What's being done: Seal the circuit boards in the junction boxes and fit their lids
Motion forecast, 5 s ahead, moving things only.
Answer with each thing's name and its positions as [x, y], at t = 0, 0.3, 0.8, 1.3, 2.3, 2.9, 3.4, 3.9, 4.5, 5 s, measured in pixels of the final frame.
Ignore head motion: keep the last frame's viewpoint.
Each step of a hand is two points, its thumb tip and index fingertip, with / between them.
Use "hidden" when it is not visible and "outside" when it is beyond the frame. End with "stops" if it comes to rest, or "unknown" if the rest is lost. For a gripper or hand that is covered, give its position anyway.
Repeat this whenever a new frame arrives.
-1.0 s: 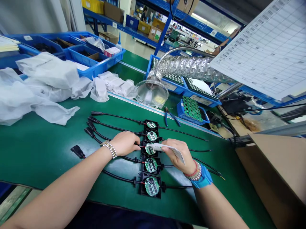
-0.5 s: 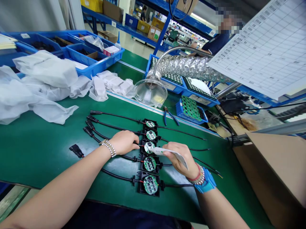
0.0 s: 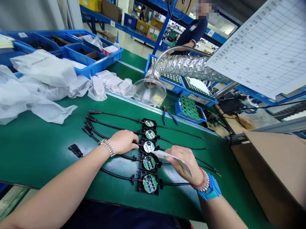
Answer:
white sealant tube: [173, 159] [180, 168] [178, 171] [182, 176] [171, 172] [184, 184] [185, 195] [190, 205] [183, 198] [178, 194]
left hand: [139, 146]/[138, 142] [140, 162]/[138, 155] [134, 162]/[134, 159] [135, 162]/[134, 161] [135, 162]/[134, 161] [136, 163]/[139, 155] [132, 187]/[137, 177] [134, 184]/[136, 177] stops
right hand: [168, 158]/[167, 160] [175, 165]/[170, 168] [172, 170]/[169, 172] [176, 173]/[172, 174] [166, 171]/[164, 173] [178, 182]/[172, 181] [177, 192]/[176, 196] [182, 204]/[175, 200] [178, 196]/[172, 194] [170, 192]/[169, 193]

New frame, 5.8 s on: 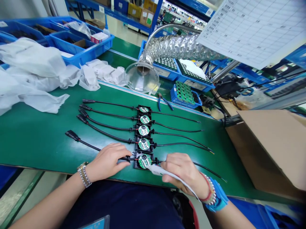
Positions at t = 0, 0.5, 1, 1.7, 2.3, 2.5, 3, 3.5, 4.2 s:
white sealant tube: [171, 176] [177, 139] [167, 103] [170, 106] stops
black junction box with circuit board and cables: [144, 161] [144, 161] [144, 161] [144, 161] [152, 165] [151, 165] [147, 163] stops
left hand: [130, 162]/[131, 158] [128, 163]/[131, 158] [127, 161]/[130, 157] [127, 160]/[131, 155] [139, 164]/[144, 160] [144, 162]/[141, 163] [144, 170]/[141, 166] [139, 173]/[143, 168] [140, 172]/[145, 168]
right hand: [163, 181]/[162, 174] [181, 130]/[174, 141] [174, 102]/[169, 102] [164, 147]/[162, 145] [175, 163]/[169, 162] [181, 172]/[170, 168] [163, 181]/[155, 174] [159, 179]/[149, 168] [161, 162]/[158, 164]

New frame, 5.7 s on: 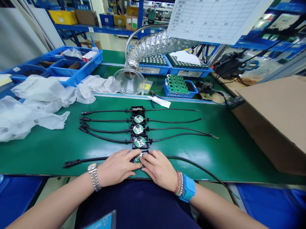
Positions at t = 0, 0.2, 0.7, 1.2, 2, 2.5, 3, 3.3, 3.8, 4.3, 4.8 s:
black junction box with circuit board and cables: [141, 158] [141, 159] [142, 160] [141, 159] [143, 162] [141, 166] [141, 168] stops
left hand: [134, 171]/[140, 165] [124, 159]/[128, 154] [129, 154]/[126, 160] [130, 160]/[130, 163] [130, 162]/[131, 161] [127, 167]/[130, 168] [137, 180]/[144, 171] [131, 148]/[132, 142] [131, 145]/[131, 143] [136, 141]/[135, 144] [136, 157]/[139, 152]
right hand: [142, 168]/[140, 158] [144, 168]/[140, 161] [144, 168]/[139, 162] [144, 167]/[139, 161] [156, 162]/[152, 161] [156, 165]/[151, 167] [154, 169]/[151, 169] [156, 143]/[152, 139] [160, 139]/[157, 138] [153, 156]/[149, 152] [151, 151]/[149, 150]

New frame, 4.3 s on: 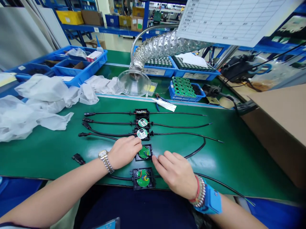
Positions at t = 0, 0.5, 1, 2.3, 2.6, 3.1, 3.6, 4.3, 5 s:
black junction box with circuit board and cables: [144, 153] [144, 153] [144, 153] [144, 153] [143, 153] [143, 153] [142, 153] [143, 152] [143, 177]
left hand: [140, 147]/[138, 150] [139, 164]/[143, 159] [140, 163]/[143, 158] [133, 158]/[140, 151] [131, 148]/[131, 150] [132, 151]/[130, 155] [131, 153]/[131, 151] [139, 159]/[144, 152] [131, 136]/[131, 135]
right hand: [158, 166]/[154, 160] [156, 159]/[154, 157] [158, 154]/[157, 158] [146, 161]/[143, 156] [146, 161]/[142, 156] [146, 160]/[138, 152] [147, 161]/[139, 153] [156, 152]/[153, 154] [156, 134]/[154, 133]

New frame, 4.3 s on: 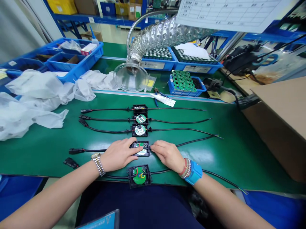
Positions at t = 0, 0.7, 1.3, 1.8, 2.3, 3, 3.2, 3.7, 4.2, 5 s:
black junction box with circuit board and cables: [141, 149] [140, 173] stops
black junction box with circuit board and cables: [140, 130] [140, 131] [140, 140] [140, 140] stops
left hand: [136, 156]/[142, 148] [129, 133]/[129, 131] [135, 136]/[133, 138] [136, 151]/[139, 145] [135, 152]/[139, 146] [136, 151]/[140, 145] [136, 150]/[140, 145] [134, 152]/[139, 148] [134, 152]/[138, 148] [128, 139]/[128, 139]
right hand: [154, 149]/[150, 150] [154, 130]/[152, 129] [155, 141]/[151, 140] [150, 148]/[150, 148] [150, 143]/[150, 143] [151, 138]/[151, 141] [151, 140]/[151, 142] [149, 142]/[149, 146] [143, 151]/[138, 143] [141, 150]/[137, 145]

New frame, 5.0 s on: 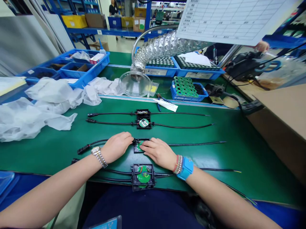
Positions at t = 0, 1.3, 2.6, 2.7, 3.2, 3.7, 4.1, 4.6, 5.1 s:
black junction box with circuit board and cables: [142, 146] [143, 146] [143, 161] stops
black junction box with circuit board and cables: [144, 123] [144, 123] [144, 123] [144, 123] [142, 136] stops
left hand: [132, 142]/[132, 142] [139, 154]/[144, 145] [135, 137]/[140, 133] [134, 127]/[137, 121] [136, 134]/[136, 135] [140, 132]/[139, 136] [136, 147]/[140, 143] stops
right hand: [144, 153]/[140, 149] [155, 147]/[151, 146] [159, 132]/[154, 127] [158, 125]/[155, 121] [158, 131]/[155, 130] [150, 146]/[149, 145] [152, 144]/[151, 145] [153, 138]/[150, 139] [155, 136]/[154, 140]

